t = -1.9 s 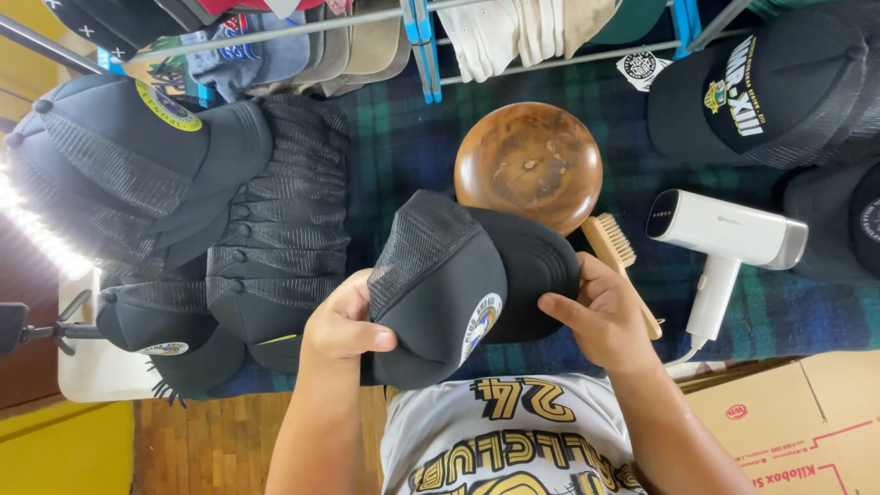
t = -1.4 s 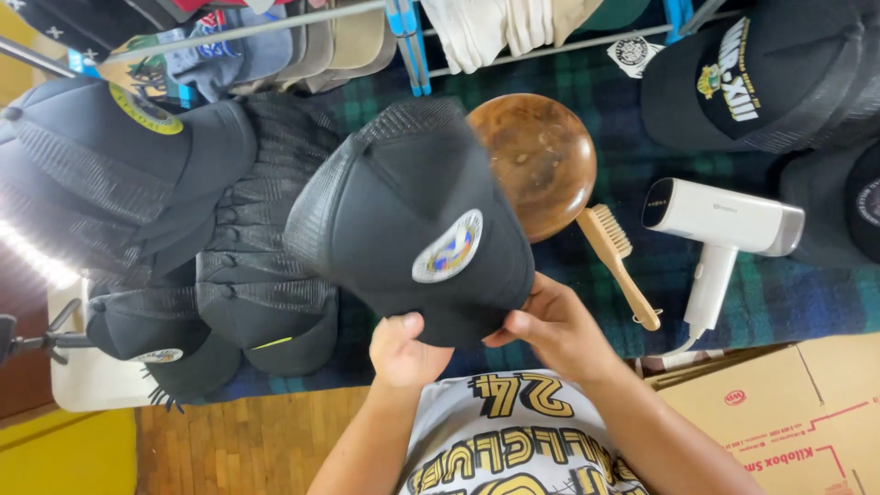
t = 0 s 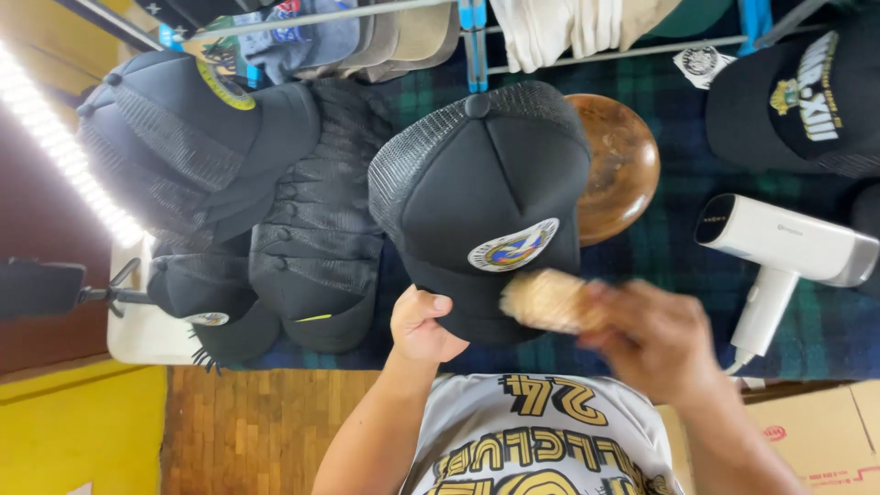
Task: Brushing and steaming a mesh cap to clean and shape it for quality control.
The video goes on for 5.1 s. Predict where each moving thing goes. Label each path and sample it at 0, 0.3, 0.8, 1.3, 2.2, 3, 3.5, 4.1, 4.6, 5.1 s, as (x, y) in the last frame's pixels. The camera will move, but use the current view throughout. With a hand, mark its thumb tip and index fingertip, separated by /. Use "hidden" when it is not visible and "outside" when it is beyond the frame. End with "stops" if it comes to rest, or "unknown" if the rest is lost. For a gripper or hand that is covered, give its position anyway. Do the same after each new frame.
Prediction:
black mesh cap with white round logo: (481, 206) (460, 188) (477, 176) (459, 195) (459, 216) (466, 235) (544, 271) (696, 303) outside outside
wooden bristle brush: (561, 304) (636, 253) (422, 278) (621, 215) (641, 260) (623, 298) stops
white handheld steamer: (784, 252) (784, 252) (784, 252) (784, 252) (784, 252) (786, 245) (707, 237) (699, 244) stops
left hand: (446, 300)/(470, 265) (441, 268)/(467, 228) (432, 258)/(456, 271) (379, 237)/(430, 201) (382, 250)/(433, 210) (403, 262)/(430, 226) (465, 269)/(511, 247) (565, 262)/(611, 262) (556, 293)/(577, 287) (522, 292)/(539, 288)
right hand: (580, 328)/(592, 297) (652, 292)/(686, 252) (457, 311)/(447, 271) (634, 250)/(650, 210) (651, 289)/(666, 254) (738, 291)/(788, 291) (677, 293)/(716, 266) (770, 367)/(844, 256) outside outside

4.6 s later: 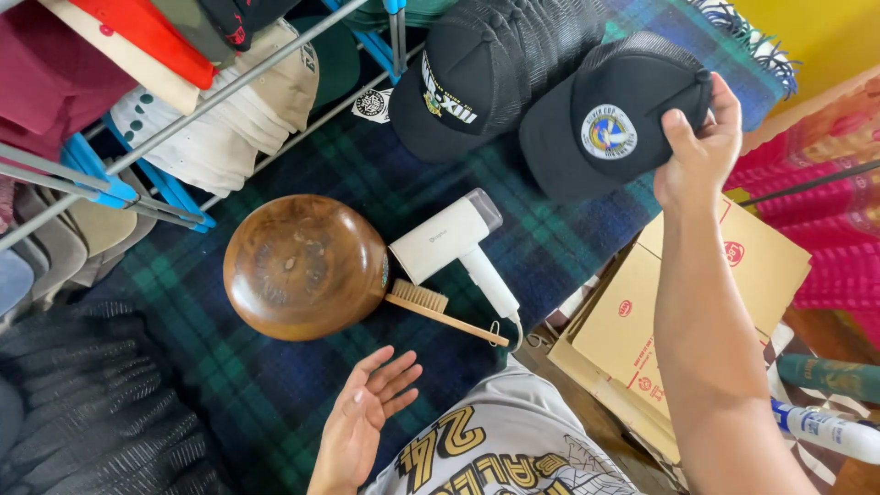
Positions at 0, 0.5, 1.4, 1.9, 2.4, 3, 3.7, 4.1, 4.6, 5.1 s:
black mesh cap with white round logo: (619, 117) (605, 107) (479, 254) stops
black mesh cap with yellow round logo: (8, 419) (8, 419) (8, 419) (8, 419) (8, 419) outside (311, 389) (302, 385) (250, 439) (265, 407)
wooden bristle brush: (444, 313) (444, 313) (444, 313) (444, 313) (444, 313) (444, 313) (444, 313) (444, 313) (444, 313) (419, 316)
left hand: (363, 381)/(392, 349) (352, 388)/(373, 365) (365, 393)/(376, 366) (318, 395)/(312, 384) outside outside outside/(144, 472) outside/(254, 462) outside outside
right hand: (671, 107)/(710, 78) (556, 155)/(592, 99) (567, 156)/(578, 102) (524, 247)/(544, 220) (385, 416)/(377, 389) (385, 414)/(381, 391) (356, 443)/(324, 360) (348, 441)/(339, 345) outside/(308, 442) (439, 336)/(436, 305)

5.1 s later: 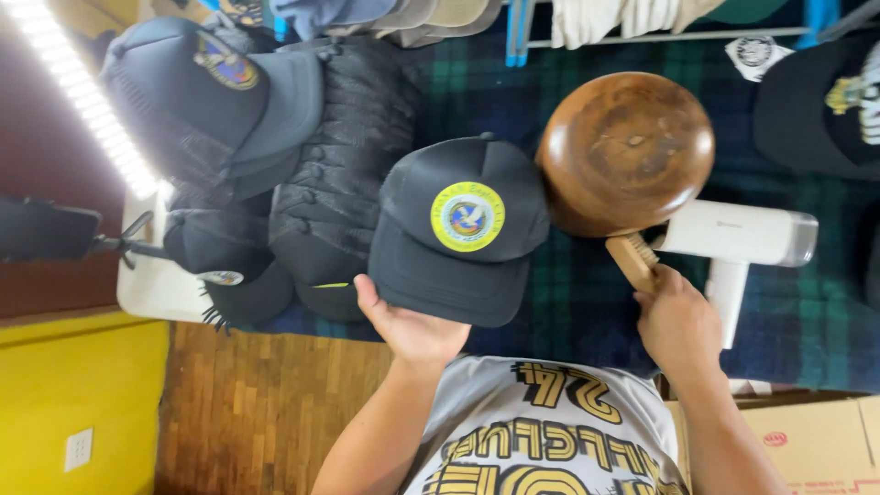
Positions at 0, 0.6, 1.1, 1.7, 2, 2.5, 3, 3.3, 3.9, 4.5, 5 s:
black mesh cap with yellow round logo: (458, 228) (467, 222) (466, 223) (472, 216) (469, 219) (459, 221) (480, 199) (530, 187) (482, 195) (474, 238) (496, 201)
wooden bristle brush: (638, 267) (498, 302) (555, 301) (445, 333) (486, 287) (590, 275) (593, 268) (655, 281) stops
left hand: (360, 283)/(412, 228) (379, 284)/(438, 236) (375, 285)/(428, 236) (367, 282)/(449, 240) (372, 279)/(430, 224) (354, 280)/(400, 236) (431, 295)/(453, 263) (548, 398)/(571, 254) (573, 291)/(564, 230) (542, 309)/(538, 312) (507, 233)/(547, 220)
right hand: (638, 297)/(659, 270) (511, 325)/(506, 296) (584, 324)/(572, 305) (482, 360)/(452, 319) (527, 316)/(505, 271) (600, 293)/(597, 279) (587, 301)/(608, 277) (559, 291)/(579, 272) (576, 276)/(527, 259) (554, 209)/(525, 244) (555, 218)/(521, 247)

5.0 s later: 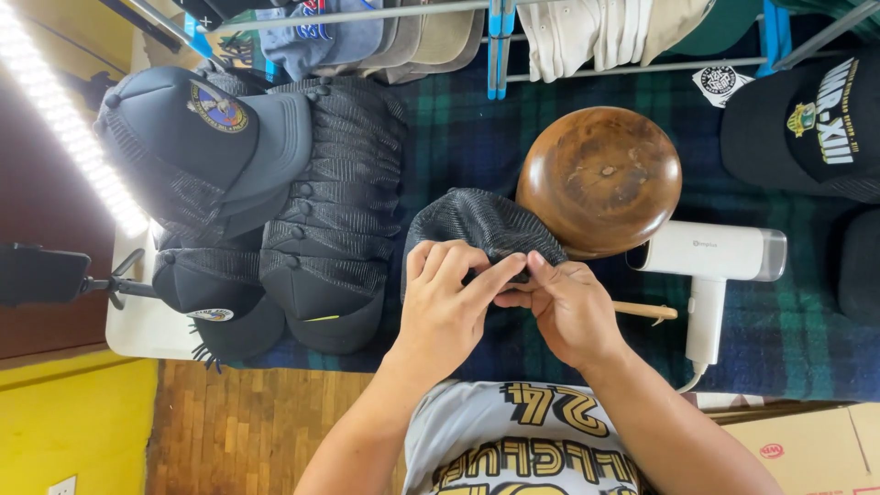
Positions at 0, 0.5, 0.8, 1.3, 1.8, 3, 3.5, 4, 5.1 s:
black mesh cap with yellow round logo: (478, 237) (484, 242) (481, 242) (482, 237) (489, 239) (485, 243) (487, 258) (485, 254) (612, 156)
left hand: (488, 272)/(524, 258) (471, 281)/(485, 268) (494, 281)/(488, 258) (496, 277)/(486, 264) (494, 283)/(474, 289) (494, 288)/(476, 296) (504, 317)/(489, 284) (459, 274)/(452, 254) (507, 186)/(484, 116)
right hand: (534, 252)/(504, 280) (541, 240)/(509, 269) (541, 254)/(507, 280) (541, 257)/(507, 280) (512, 263)/(510, 256) (501, 277)/(497, 269) (511, 332)/(516, 316) (548, 326)/(569, 344) (671, 248)/(623, 213)

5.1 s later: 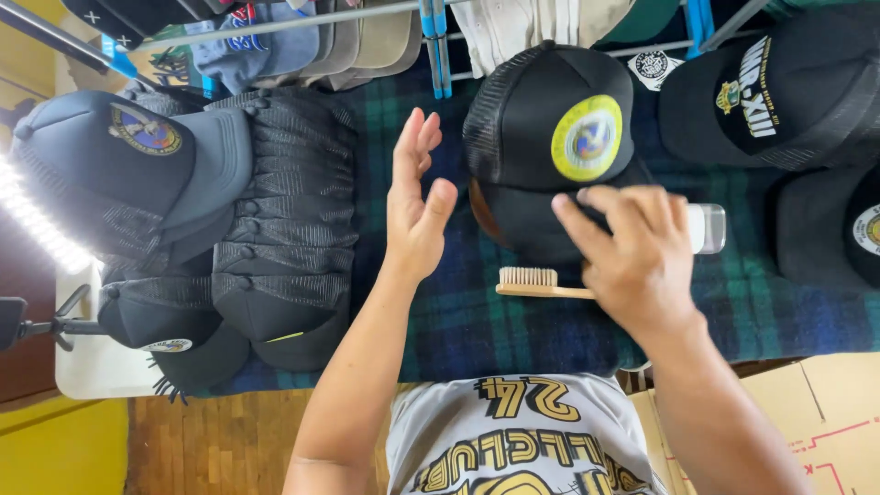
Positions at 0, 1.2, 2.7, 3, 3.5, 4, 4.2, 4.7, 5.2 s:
black mesh cap with yellow round logo: (553, 144) (543, 193) stops
white handheld steamer: (704, 230) (704, 230) (665, 236) (665, 228) (805, 256) (702, 263) (702, 259) (680, 291) (600, 334)
left hand: (443, 183)/(418, 114) (461, 150)/(502, 118) (520, 74)/(551, 95) (485, 61)/(533, 88) (455, 218)/(454, 193) (507, 288)/(495, 257) (506, 288)/(494, 257) (507, 289)/(495, 258) (439, 270)/(495, 261)
right hand: (613, 229)/(563, 200) (632, 179)/(602, 110) (656, 279)/(673, 283) (647, 281)/(655, 272) (756, 290)/(746, 282) (672, 298)/(677, 282) (675, 295)/(688, 275) (658, 329)/(676, 284) (600, 396)/(633, 352)

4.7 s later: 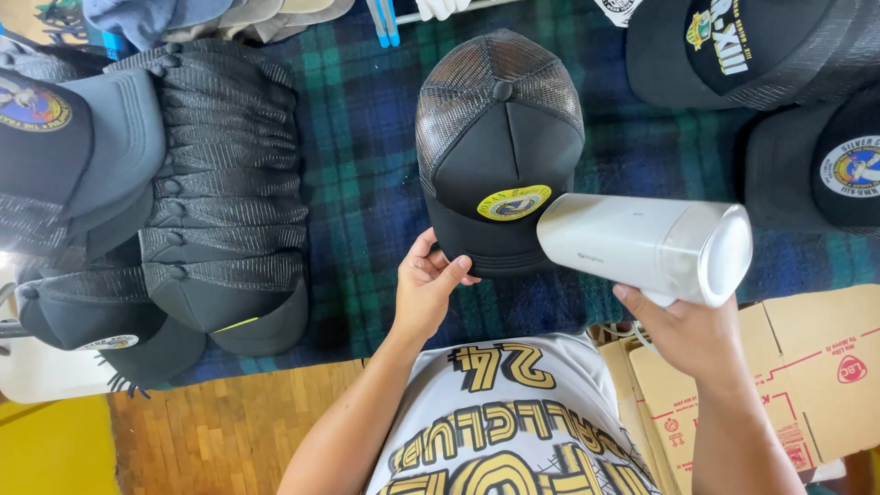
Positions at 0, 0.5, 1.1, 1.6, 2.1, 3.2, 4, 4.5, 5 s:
white handheld steamer: (646, 249) (567, 298) (425, 278) (529, 303) (654, 233) (656, 233) (580, 299) (419, 281) (498, 306)
left hand: (468, 258)/(456, 226) (395, 242)/(455, 229) (374, 251)/(446, 238) (369, 247)/(432, 230) (439, 256)/(441, 241) (443, 253)/(447, 240) (382, 244)/(437, 242) (366, 254)/(439, 232) (364, 257)/(435, 237)
right hand: (624, 290)/(642, 242) (568, 360)/(601, 313) (459, 324)/(477, 284) (562, 359)/(561, 303) (648, 270)/(630, 280) (648, 268)/(631, 280) (594, 354)/(611, 334) (447, 322)/(479, 301) (546, 361)/(540, 306)

